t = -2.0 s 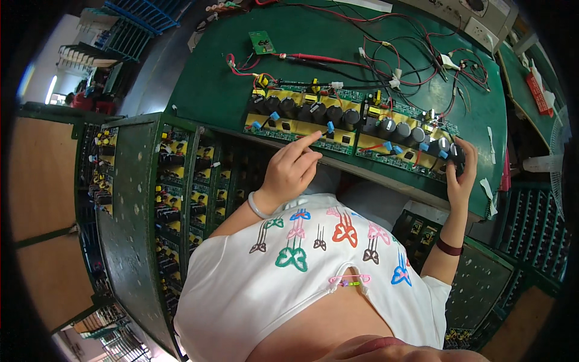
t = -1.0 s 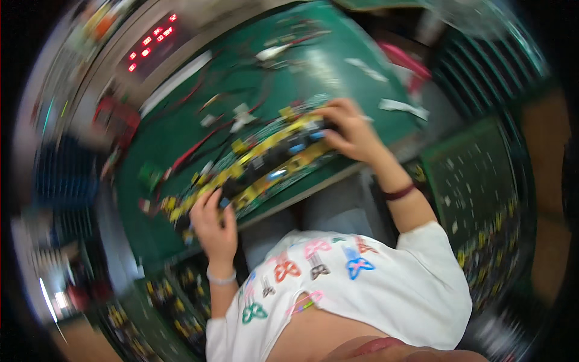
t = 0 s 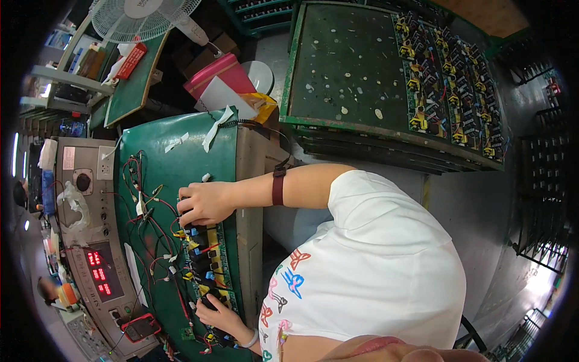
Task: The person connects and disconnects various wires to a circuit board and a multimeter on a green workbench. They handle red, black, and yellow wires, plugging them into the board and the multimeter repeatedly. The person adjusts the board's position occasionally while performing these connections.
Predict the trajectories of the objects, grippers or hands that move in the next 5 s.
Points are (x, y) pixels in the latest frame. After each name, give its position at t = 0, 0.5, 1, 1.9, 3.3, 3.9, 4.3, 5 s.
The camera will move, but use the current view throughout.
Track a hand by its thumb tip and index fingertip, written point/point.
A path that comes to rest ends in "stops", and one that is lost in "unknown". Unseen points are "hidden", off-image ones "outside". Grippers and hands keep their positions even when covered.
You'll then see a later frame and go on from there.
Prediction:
green and yellow circuit board with black capacitors: (215, 313) (215, 313) (223, 319) (222, 323) outside outside outside outside
green and yellow circuit board with black capacitors: (204, 251) (204, 251) (206, 247) (205, 234) (143, 343) outside outside outside
left hand: (208, 296)/(199, 300) (214, 297)/(205, 300) (218, 277)/(209, 288) (203, 278)/(197, 290) outside outside outside outside
right hand: (195, 226)/(185, 225) (199, 225)/(188, 224) (202, 201)/(188, 207) (195, 196)/(183, 203) (139, 306)/(134, 307) outside outside (208, 358)/(199, 348)

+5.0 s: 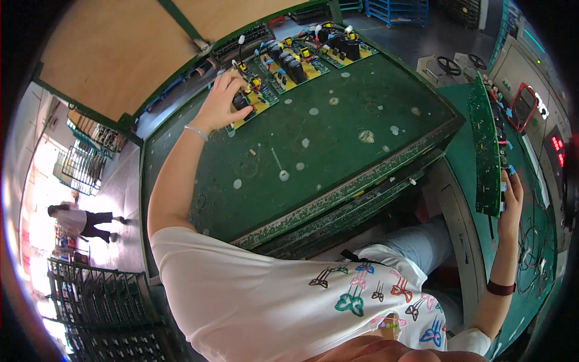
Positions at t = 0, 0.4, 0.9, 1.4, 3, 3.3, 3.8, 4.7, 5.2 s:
green and yellow circuit board with black capacitors: (244, 96) (243, 93) (240, 81) (302, 58) (250, 84) stops
green and yellow circuit board with black capacitors: (489, 145) (487, 152) (495, 173) (491, 202) (498, 220) (505, 223) (465, 47) (180, 118) (192, 121)
left hand: (250, 108)/(244, 87) (250, 114)/(240, 90) (243, 110)/(236, 85) (367, 64)/(372, 46) (481, 256)/(501, 227) (478, 262)/(502, 240) (440, 137)/(485, 104) (190, 149)/(177, 113) (198, 142)/(193, 112)
right hand: (505, 173)/(504, 164) (505, 185)/(504, 174) (507, 206)/(507, 191) (497, 231)/(504, 221) (501, 284)/(502, 282) (501, 283)/(502, 282) (501, 283)/(502, 281) (509, 283)/(510, 280) (510, 283)/(510, 280)

